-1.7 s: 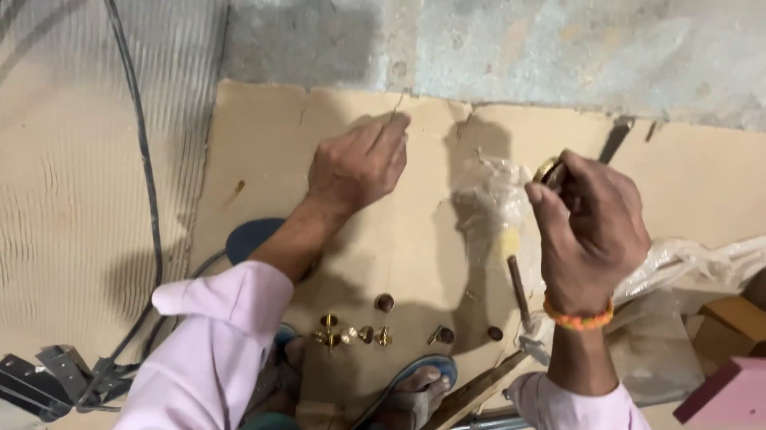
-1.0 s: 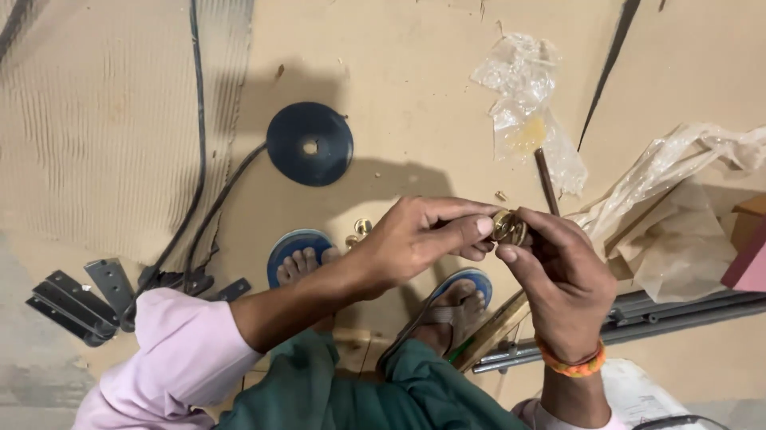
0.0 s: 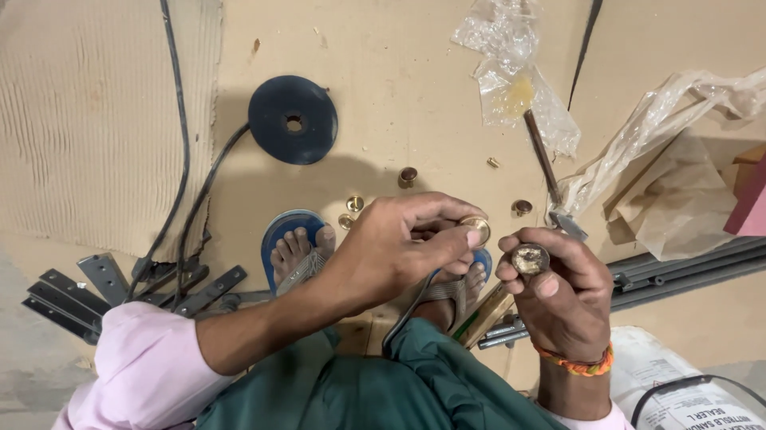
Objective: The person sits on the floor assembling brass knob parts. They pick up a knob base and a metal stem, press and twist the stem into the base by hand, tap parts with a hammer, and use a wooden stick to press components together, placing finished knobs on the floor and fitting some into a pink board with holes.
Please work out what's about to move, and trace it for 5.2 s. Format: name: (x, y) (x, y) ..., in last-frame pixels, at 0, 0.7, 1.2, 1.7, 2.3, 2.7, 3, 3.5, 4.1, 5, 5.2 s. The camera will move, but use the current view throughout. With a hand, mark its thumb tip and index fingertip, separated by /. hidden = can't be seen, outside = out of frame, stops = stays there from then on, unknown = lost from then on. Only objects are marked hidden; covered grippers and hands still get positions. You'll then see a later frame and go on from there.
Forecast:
round brown knob cap: (529, 259) (536, 258) (537, 262) (533, 264) (527, 265) (491, 238) (479, 242) (501, 226) (525, 75) (505, 77) (503, 80)
brass knob base with stem: (475, 231) (485, 236) (482, 243) (482, 245) (465, 229) (452, 232) (461, 230) (494, 216) hidden hidden hidden
brown wooden stick: (542, 156) (542, 156) (542, 156) (542, 156) (542, 156) (542, 156) (542, 156) (542, 156) (541, 150) (574, 165) (579, 165)
left hand: (474, 236)/(481, 223) (464, 223)/(488, 224) (464, 250)/(485, 226) (462, 253)/(486, 223) (469, 238)/(477, 216) (450, 234)/(464, 220) (468, 250)/(476, 221) (495, 235)/(511, 199) (515, 84)/(529, 63) (499, 87)/(505, 67) (498, 88)/(496, 77)
right hand: (550, 279)/(532, 237) (558, 277)/(539, 237) (561, 279)/(540, 241) (560, 280)/(537, 244) (538, 272)/(524, 252) (504, 247)/(505, 227) (498, 245)/(502, 230) (517, 230)/(523, 224) (546, 174)/(554, 159) (580, 192)/(580, 181) (588, 190)/(585, 182)

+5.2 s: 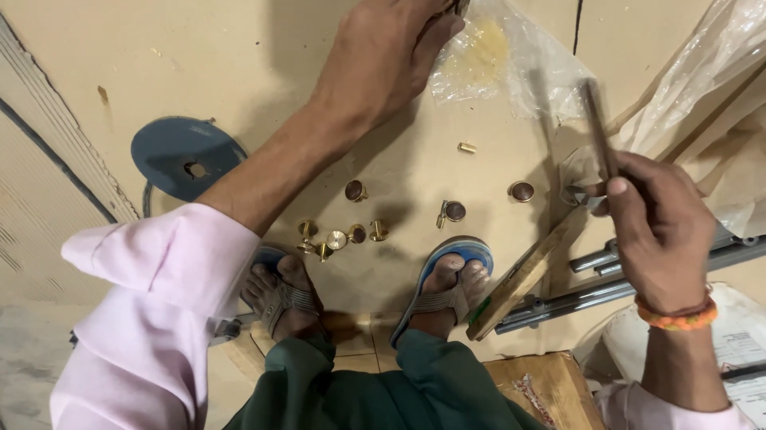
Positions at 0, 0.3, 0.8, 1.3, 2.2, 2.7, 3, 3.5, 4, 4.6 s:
round brown knob cap: (460, 6) hidden hidden hidden (450, 52) (466, 109) (463, 112) (468, 123) (470, 144) (499, 202)
brass knob base with stem: hidden hidden hidden hidden (420, 52) (427, 108) (423, 112) (430, 122) (433, 142) (458, 192)
brown wooden stick: (601, 141) (544, 94) (538, 75) (585, 135) (589, 139) (584, 127) (591, 148) (597, 148) (595, 180) (573, 234)
left hand: (453, 24)/(447, 3) (454, 21)/outside (449, 22)/outside (445, 22)/outside (437, 90)/(455, 10) (447, 148)/(473, 67) (448, 152)/(469, 71) (454, 168)/(474, 82) (453, 187)/(479, 104) (473, 237)/(508, 168)
right hand: (615, 180)/(614, 160) (568, 128)/(575, 100) (568, 100)/(552, 77) (600, 168)/(602, 147) (587, 183)/(599, 147) (581, 157)/(587, 128) (606, 168)/(593, 136) (592, 179)/(594, 141) (603, 207)/(591, 171) (575, 247)/(600, 221)

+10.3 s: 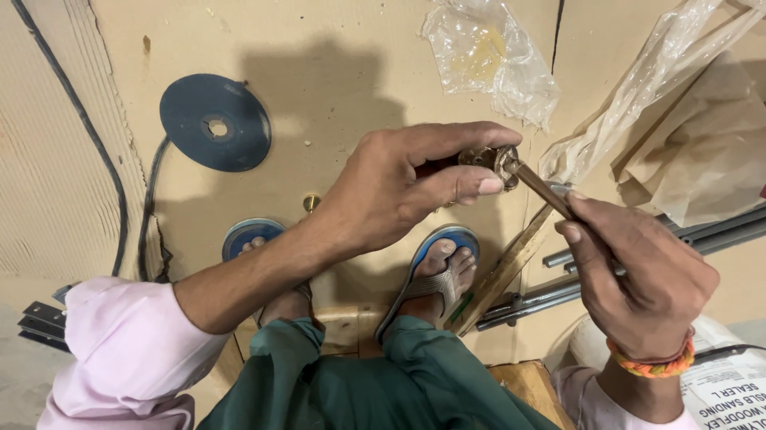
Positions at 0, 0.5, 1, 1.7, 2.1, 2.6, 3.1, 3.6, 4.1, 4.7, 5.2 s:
round brown knob cap: (506, 162) (506, 161) (510, 167) (505, 165) (499, 166) (502, 171) (504, 178) stops
brass knob base with stem: (476, 158) (476, 156) (480, 162) (476, 160) (471, 161) (473, 165) (476, 171) stops
brown wooden stick: (569, 215) (575, 219) (567, 219) (589, 228) (653, 245) (582, 187) (563, 205) (564, 209) (561, 211) (563, 208) (568, 211)
left hand: (488, 184)/(509, 138) (485, 180)/(508, 135) (491, 187)/(512, 140) (484, 183)/(505, 141) (480, 186)/(502, 142) (483, 193)/(504, 148) (489, 200)/(502, 155) stops
right hand: (575, 220)/(588, 201) (578, 224)/(590, 203) (569, 224)/(583, 200) (590, 236)/(593, 208) (654, 270)/(636, 240) (570, 192)/(588, 176) (562, 209)/(581, 191) (562, 213)/(581, 197) (561, 218)/(580, 199) (560, 214)/(579, 193) (568, 218)/(588, 205)

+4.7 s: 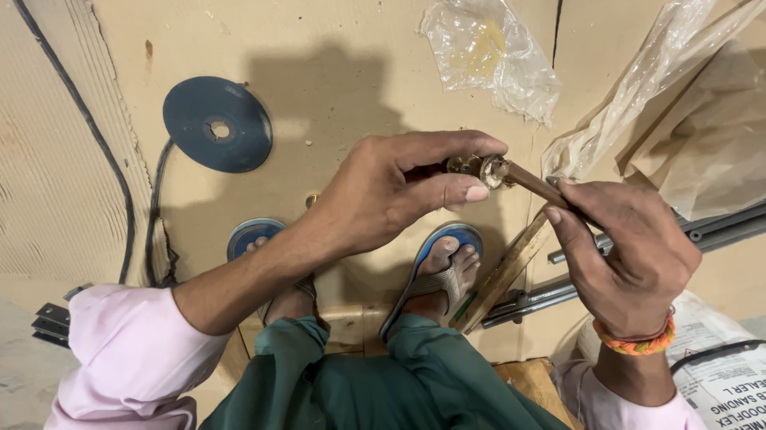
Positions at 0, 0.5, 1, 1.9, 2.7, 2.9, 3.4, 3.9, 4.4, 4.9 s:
round brown knob cap: (493, 171) (493, 173) (489, 172) (443, 157) (458, 215) (467, 224) (477, 247) (538, 255) (540, 259) (538, 262)
brass knob base with stem: (463, 166) (463, 166) (460, 166) (417, 154) (432, 210) (434, 224) (432, 220) (429, 215) (428, 218) (435, 230)
brown wooden stick: (557, 199) (562, 203) (573, 209) (573, 117) (544, 104) stops
left hand: (476, 196)/(493, 151) (474, 196)/(492, 150) (473, 196)/(491, 150) (430, 179)/(445, 135) (441, 235)/(461, 187) (441, 253)/(463, 202) (448, 280)/(474, 224) (420, 241)/(455, 183) (409, 229)/(455, 194) (419, 238)/(457, 208)
right hand: (555, 206)/(573, 184) (562, 210)/(582, 196) (565, 218)/(591, 203) (572, 131)/(580, 118) (507, 212)/(478, 200) (508, 215)/(489, 211) (519, 239)/(486, 217) (573, 268)/(545, 230) (573, 275)/(551, 248) (568, 284)/(549, 242)

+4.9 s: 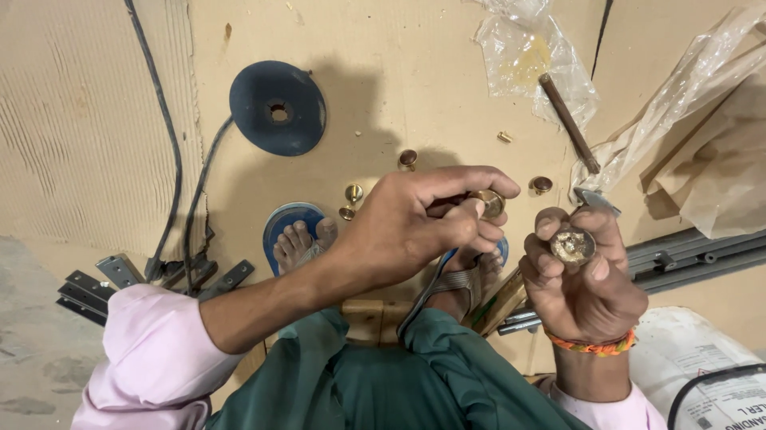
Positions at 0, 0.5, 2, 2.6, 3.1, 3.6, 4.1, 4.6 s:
round brown knob cap: (572, 246) (559, 247) (488, 233) (484, 237) (488, 242) (475, 240) (480, 243) (482, 248)
brass knob base with stem: (487, 204) (485, 199) (478, 228) (477, 234) (480, 239) (468, 233) (473, 243) (476, 245)
left hand: (473, 210)/(508, 186) (469, 207)/(501, 174) (458, 243)/(487, 208) (459, 256)/(482, 216) (461, 259)/(480, 221) (447, 238)/(478, 221) (451, 256)/(486, 227) (454, 267)/(484, 230)
right hand: (599, 266)/(584, 227) (591, 266)/(563, 231) (493, 243)/(527, 218) (487, 254)/(517, 209) (486, 256)/(513, 215) (514, 253)/(532, 218) (494, 260)/(500, 232) (495, 267)/(498, 236)

